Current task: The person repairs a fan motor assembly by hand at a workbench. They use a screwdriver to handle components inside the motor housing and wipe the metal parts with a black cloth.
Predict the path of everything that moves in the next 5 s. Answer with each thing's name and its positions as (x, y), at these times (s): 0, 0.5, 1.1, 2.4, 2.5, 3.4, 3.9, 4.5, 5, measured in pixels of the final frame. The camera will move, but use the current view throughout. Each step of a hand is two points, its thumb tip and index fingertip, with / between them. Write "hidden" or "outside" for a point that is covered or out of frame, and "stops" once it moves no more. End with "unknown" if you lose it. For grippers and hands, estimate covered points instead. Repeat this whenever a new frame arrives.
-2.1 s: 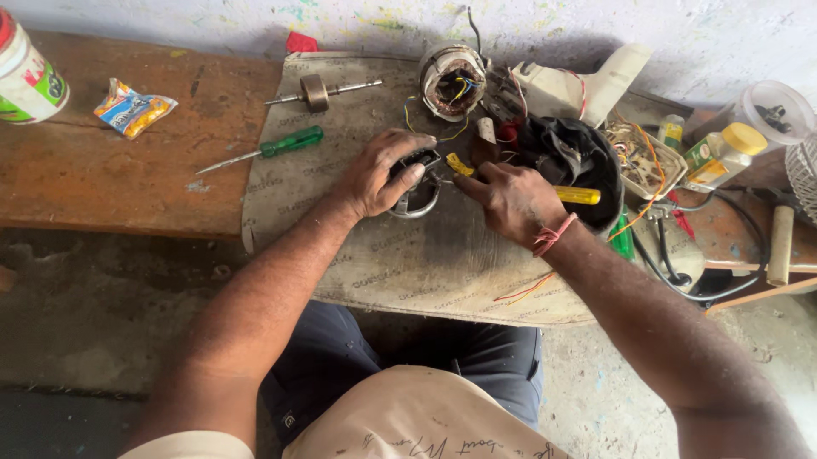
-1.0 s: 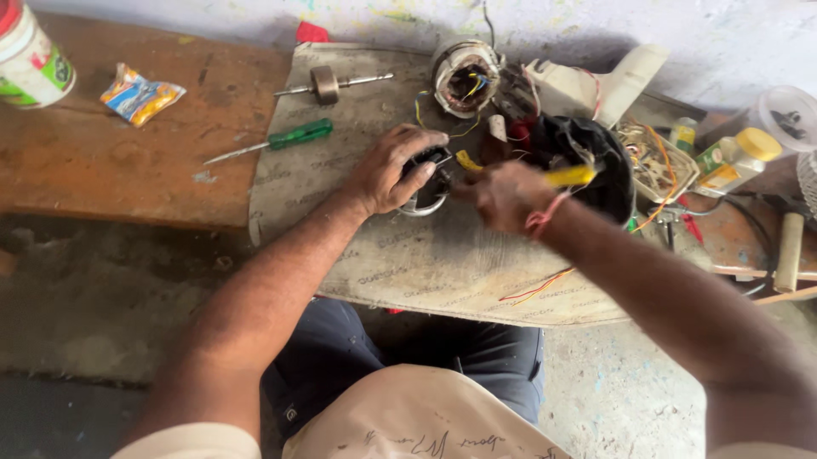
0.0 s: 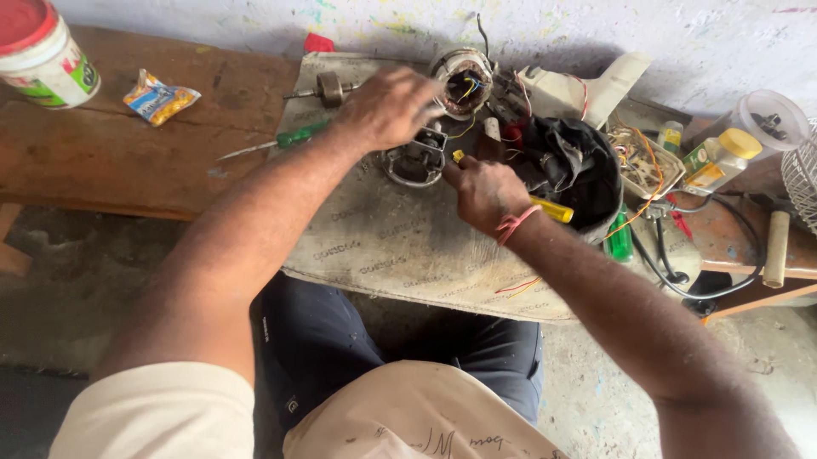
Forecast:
yellow-handled screwdriver: (546, 208) (540, 199) (543, 208) (538, 214) (537, 206) (529, 225) (511, 241) stops
left hand: (440, 115)/(437, 91) (424, 135)/(416, 117) (422, 135)/(417, 117) (417, 136)/(415, 119) (417, 138)/(415, 122) (413, 137)/(411, 119) (404, 146)/(404, 124) (403, 141)/(404, 122) (405, 140)/(405, 122)
right hand: (463, 188)/(452, 176) (458, 181)/(452, 178) (467, 189)/(454, 177) (459, 190)/(443, 173) (459, 186)/(446, 176) (454, 207)/(444, 172) (443, 217)/(438, 177) (442, 206)/(441, 174) (440, 206)/(439, 176)

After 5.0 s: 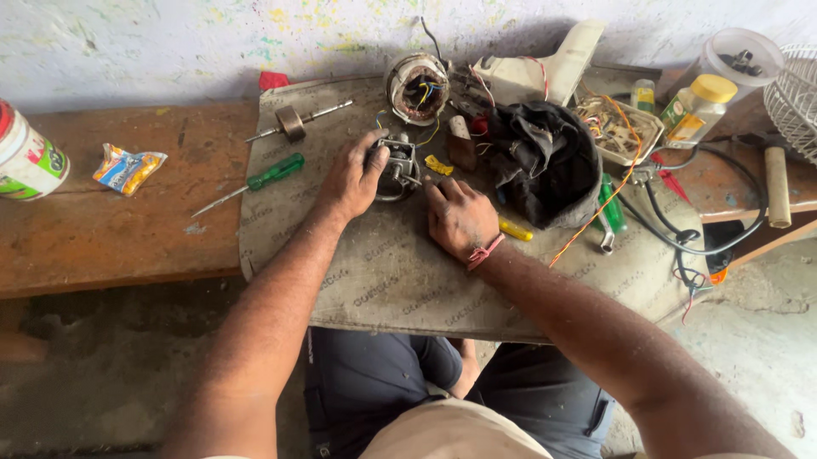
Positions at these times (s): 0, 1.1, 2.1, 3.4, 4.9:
yellow-handled screwdriver: (511, 228) (514, 204) (522, 186) (519, 210) (503, 198)
left hand: (385, 150)/(383, 132) (384, 146)/(379, 131) (388, 151)/(388, 135) (406, 156)/(397, 118) (393, 129)/(378, 143)
right hand: (434, 208)/(426, 179) (436, 204)/(416, 184) (443, 188)/(427, 180) (443, 215)/(434, 183) (431, 180)/(428, 171)

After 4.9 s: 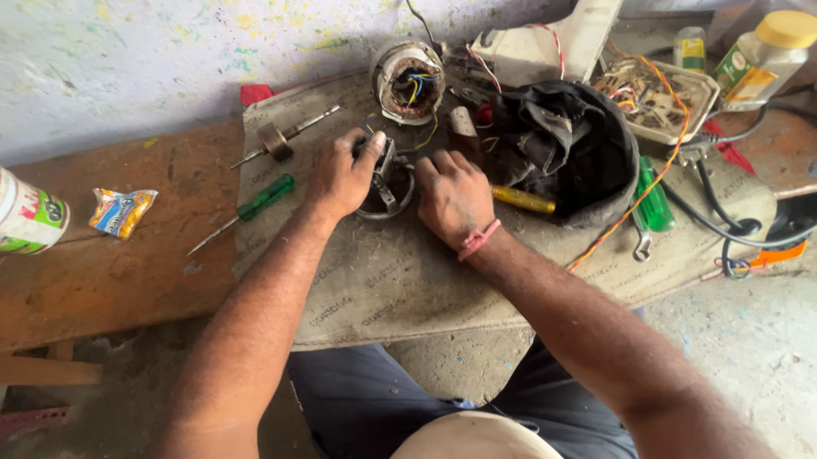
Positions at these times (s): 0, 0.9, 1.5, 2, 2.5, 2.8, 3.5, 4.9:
metal motor end cover with bracket: (384, 182) (384, 181) (387, 181) (385, 182) (386, 182) (387, 184) (380, 177) (382, 157)
yellow-handled screwdriver: (517, 199) (514, 204) (517, 204) (512, 211) (518, 191) (523, 189) (537, 208) (530, 210)
left hand: (381, 135)/(371, 149) (384, 137)/(370, 144) (380, 136)/(369, 145) (380, 136)/(368, 144) (382, 139)/(371, 142) (383, 139)/(368, 139) (376, 202)/(380, 131) (394, 196)/(359, 133)
right hand: (431, 187)/(425, 177) (424, 185)/(423, 169) (427, 191)/(421, 174) (423, 197)/(420, 181) (419, 184)/(419, 170) (422, 179)/(423, 171) (449, 199)/(439, 177) (442, 187)/(433, 174)

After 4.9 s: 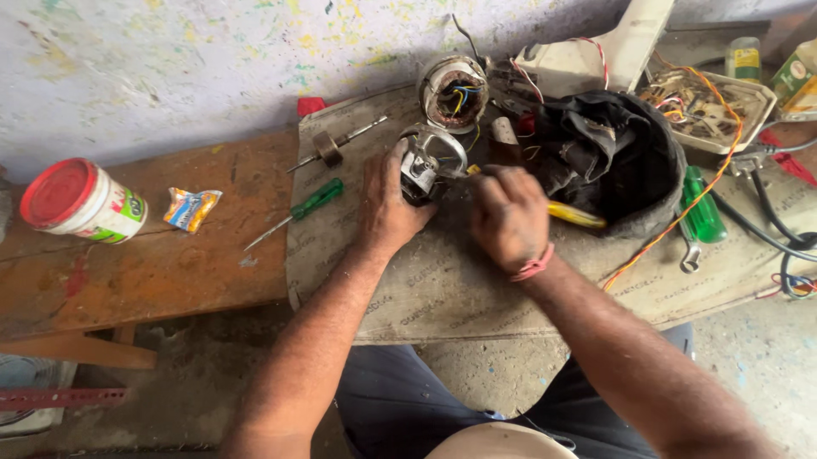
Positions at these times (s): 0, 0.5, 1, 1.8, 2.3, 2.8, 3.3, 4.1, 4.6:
metal motor end cover with bracket: (425, 163) (428, 160) (424, 162) (422, 170) (427, 172) (422, 163) (410, 162) (417, 179) (423, 180)
yellow-handled screwdriver: (569, 214) (539, 218) (535, 227) (566, 235) (540, 253) (562, 231) (583, 234) (485, 260) (485, 260)
dark brown piece of sandpaper: (504, 154) (504, 154) (504, 154) (504, 154) (504, 154) (504, 154) (504, 154) (503, 140) (502, 129)
white cylindrical capacitor with wires: (503, 130) (503, 130) (503, 130) (503, 130) (503, 130) (503, 130) (503, 130) (503, 136) (471, 165)
left hand: (434, 201)/(404, 140) (434, 187)/(406, 139) (447, 198)/(402, 148) (448, 197)/(401, 152) (448, 196)/(406, 152) (451, 196)/(407, 150) (442, 185)/(384, 144) (436, 204)/(393, 156) (432, 212)/(412, 153)
right hand: (481, 192)/(473, 178) (446, 214)/(437, 204) (450, 211)/(442, 192) (473, 209)/(469, 197) (455, 229)/(447, 213) (451, 211)/(452, 194) (480, 229)/(473, 204) (510, 155)/(504, 133) (499, 142)/(498, 124)

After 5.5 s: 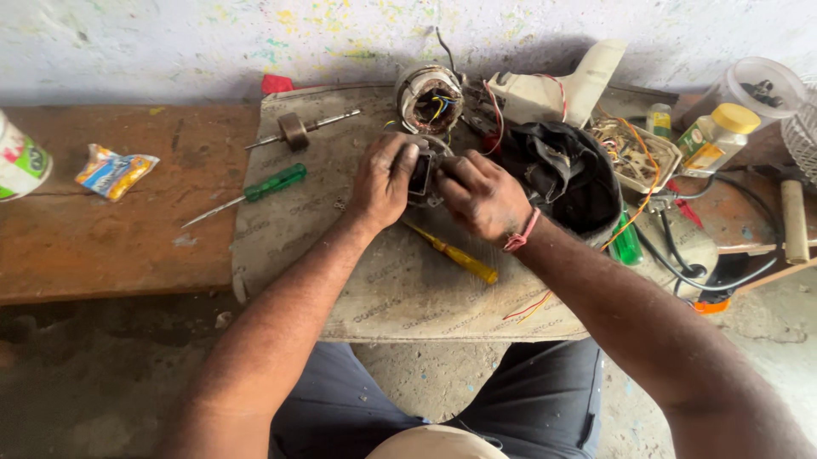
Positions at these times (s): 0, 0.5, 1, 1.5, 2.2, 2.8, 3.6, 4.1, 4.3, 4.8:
metal motor end cover with bracket: (421, 171) (427, 173) (406, 177) (386, 191) (391, 202) stops
yellow-handled screwdriver: (460, 258) (460, 258) (460, 258) (439, 226) (516, 241) stops
dark brown piece of sandpaper: (442, 166) (478, 172) (515, 178) (474, 179) (422, 179) (421, 175) (420, 172) (421, 171) (431, 183) (424, 175)
left hand: (413, 147)/(417, 142) (434, 160)/(430, 143) (418, 141)/(415, 134) (402, 149)/(396, 151) (411, 169)/(407, 165) (413, 165)/(410, 160) stops
right hand: (452, 197)/(440, 174) (446, 185)/(438, 171) (492, 183)/(492, 168) (472, 249)/(458, 228) (420, 193)/(418, 184) (417, 203)/(417, 199) (423, 203)/(416, 195) (413, 195)/(413, 193) (425, 169)/(419, 166) (421, 177)/(423, 172)

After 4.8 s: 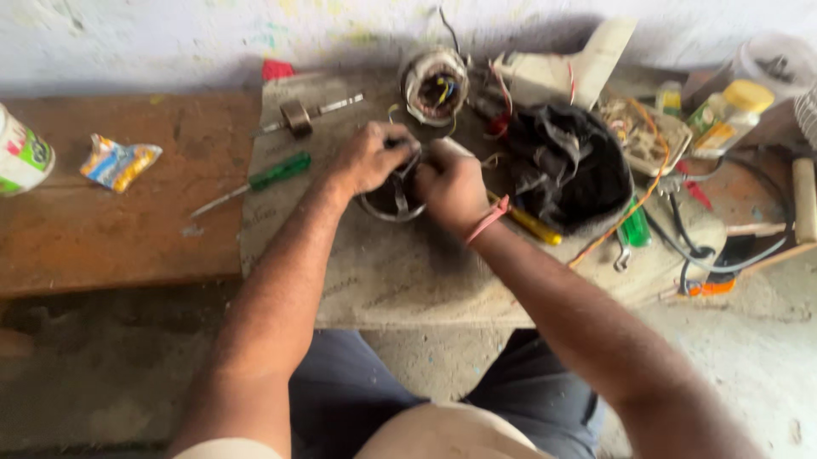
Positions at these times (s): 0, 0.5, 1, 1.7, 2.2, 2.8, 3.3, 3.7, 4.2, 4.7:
dark brown piece of sandpaper: (428, 163) (472, 187) (443, 182) (421, 167) (422, 168) (424, 172) (438, 179) (432, 157) stops
right hand: (424, 165)/(426, 161) (483, 164)/(480, 179) (443, 178)/(439, 163) (420, 187)/(419, 174) (420, 191)/(421, 172) (427, 162)/(428, 168) (437, 178)/(439, 168) (422, 159)/(426, 152) (422, 171)/(418, 167) (422, 169)/(422, 167)

